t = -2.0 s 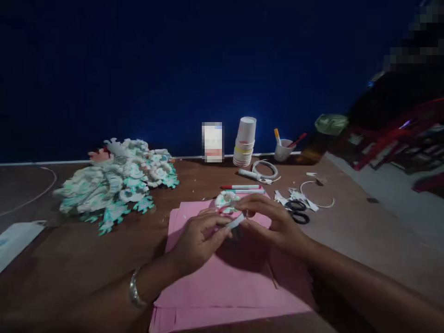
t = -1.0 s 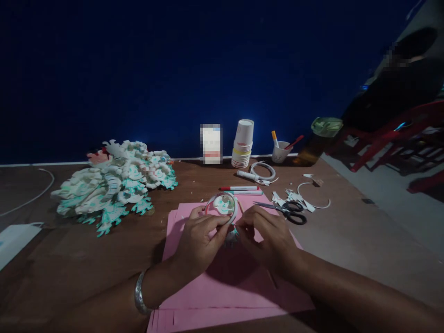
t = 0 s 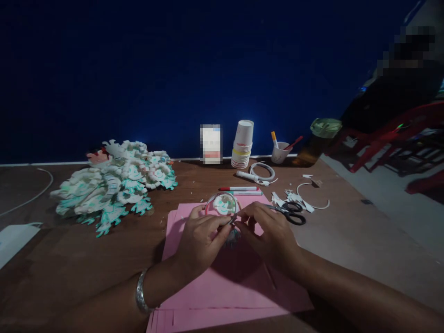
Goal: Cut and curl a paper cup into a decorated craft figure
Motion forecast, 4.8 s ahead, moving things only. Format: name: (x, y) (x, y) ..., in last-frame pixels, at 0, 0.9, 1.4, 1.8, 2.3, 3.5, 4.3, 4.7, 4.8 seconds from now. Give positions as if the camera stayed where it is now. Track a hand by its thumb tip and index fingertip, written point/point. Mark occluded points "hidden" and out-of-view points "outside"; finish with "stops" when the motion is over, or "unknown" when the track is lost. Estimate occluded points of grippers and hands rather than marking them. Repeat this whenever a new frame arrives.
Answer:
white tape roll: (223, 209) (224, 212) (214, 209) (213, 177) (233, 177) (236, 180) stops
small piece of tape: hidden hidden hidden hidden (244, 204) (228, 211) (234, 218) stops
left hand: (229, 222)/(234, 224) (226, 226)/(225, 240) (226, 225)/(224, 241) (218, 189)/(220, 192) (239, 183)/(242, 187) (224, 210)/(220, 218) (233, 221)/(235, 228) (233, 225)/(241, 226) (233, 225)/(241, 227)
right hand: (242, 222)/(240, 221) (244, 228)/(241, 242) (231, 223)/(247, 228) (245, 200)/(253, 206) (245, 200)/(251, 206) (241, 218)/(238, 210) (240, 220)/(239, 226) stops

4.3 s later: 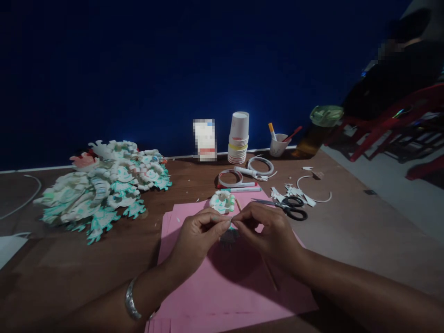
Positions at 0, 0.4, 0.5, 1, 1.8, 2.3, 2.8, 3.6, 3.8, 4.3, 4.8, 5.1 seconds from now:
small piece of tape: (231, 219) (232, 222) (232, 222) (232, 222) (232, 225) (231, 225) (231, 221) (244, 210) hidden hidden hidden hidden
left hand: (230, 222)/(232, 230) (230, 226)/(238, 228) (230, 227)/(238, 229) (229, 225)/(235, 231) (229, 226)/(226, 239) (230, 226)/(229, 232) (225, 221)/(222, 227) (209, 198)/(211, 203) (233, 187)/(238, 190) (239, 184)/(247, 183) (221, 235)/(221, 229) (218, 227)/(219, 232)
right hand: (237, 221)/(237, 227) (239, 222)/(235, 227) (239, 223)/(236, 228) (236, 223)/(238, 230) (235, 227)/(238, 233) (235, 225)/(239, 232) (234, 223)/(240, 229) (242, 204)/(247, 210) (234, 226)/(239, 231) (233, 231)/(238, 235) (238, 213)/(243, 217) (238, 212)/(244, 216)

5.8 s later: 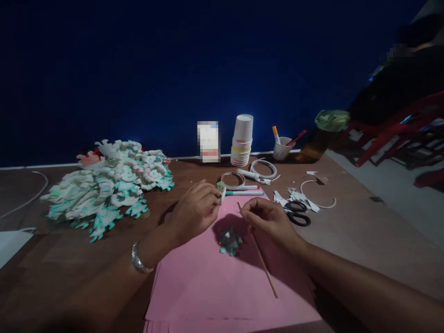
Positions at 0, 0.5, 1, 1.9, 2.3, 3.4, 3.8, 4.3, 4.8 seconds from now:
curled white and green paper cup figure: (219, 192) (228, 221) (231, 206) (231, 208) (227, 206) (227, 208) (229, 211) (229, 216) (226, 212)
left hand: (218, 206)/(222, 209) (231, 228)/(230, 225) (226, 219)/(229, 221) (225, 221)/(235, 220) (224, 223)/(237, 222) (226, 220)/(229, 227) (224, 220)/(224, 226) (230, 223)/(219, 225) (230, 214)/(220, 218)
right hand: (240, 212)/(245, 217) (239, 223)/(240, 229) (245, 218)/(246, 223) (244, 220)/(244, 226) (242, 221)/(242, 226) (239, 225)/(230, 226) (237, 225)/(229, 226) (241, 224)/(232, 224) (244, 218)/(237, 218)

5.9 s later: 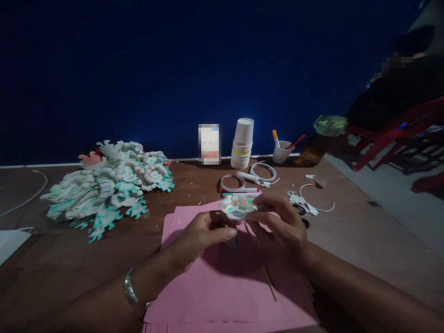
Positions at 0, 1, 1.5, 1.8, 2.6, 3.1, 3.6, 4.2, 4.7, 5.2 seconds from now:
left hand: (237, 230)/(236, 223) (240, 228)/(238, 225) (239, 225)/(234, 228) (241, 225)/(238, 225) (237, 222)/(231, 225) stops
right hand: (253, 218)/(247, 220) (242, 214)/(242, 204) (243, 211)/(245, 207) (241, 212)/(243, 206) (242, 211)/(245, 203) (241, 213)/(243, 200) (242, 212)/(244, 199) (241, 212)/(243, 200) (241, 212)/(243, 200) (237, 217)/(238, 203)

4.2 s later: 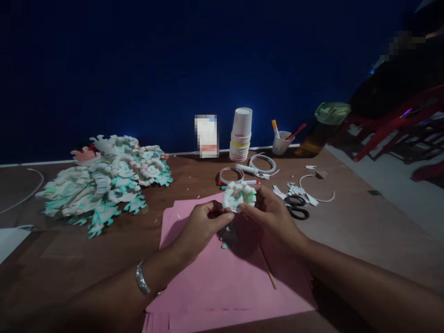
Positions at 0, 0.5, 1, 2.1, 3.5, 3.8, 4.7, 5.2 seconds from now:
curled white and green paper cup figure: (239, 196) (239, 196) (239, 198) (237, 199) (234, 209) stops
left hand: (238, 215)/(233, 215) (236, 212)/(233, 216) (238, 213)/(234, 215) (231, 212)/(228, 214) (226, 217)/(219, 221) (225, 215)/(218, 220) (226, 226)/(224, 223) (224, 233)/(225, 235)
right hand: (239, 205)/(241, 192) (239, 205)/(241, 192) (235, 210)/(237, 196) (236, 212)/(235, 198) (242, 214)/(238, 205) (243, 215)/(238, 207) (243, 215)/(237, 205) (239, 217)/(235, 205)

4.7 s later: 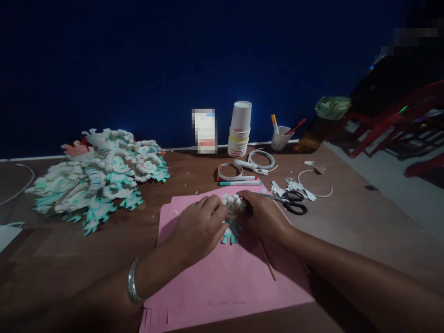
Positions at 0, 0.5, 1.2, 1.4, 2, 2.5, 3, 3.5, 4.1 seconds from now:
curled white and green paper cup figure: (232, 205) (231, 205) (230, 203) (230, 205) (230, 203) (232, 204) (232, 200) (228, 193) (228, 208)
left hand: (223, 222)/(222, 218) (222, 228)/(223, 231) (224, 240)/(222, 239) (232, 241)/(224, 235) (229, 234)/(224, 233) (221, 217)/(224, 220) (223, 211)/(225, 213) (225, 205)/(230, 205) (229, 206)/(228, 207)
right hand: (241, 210)/(235, 201) (237, 212)/(233, 200) (237, 219)/(233, 219) (244, 226)/(240, 227) (250, 217)/(237, 213) (252, 225)/(237, 215) (253, 217)/(241, 204) (253, 214)/(244, 197) (258, 220)/(237, 213)

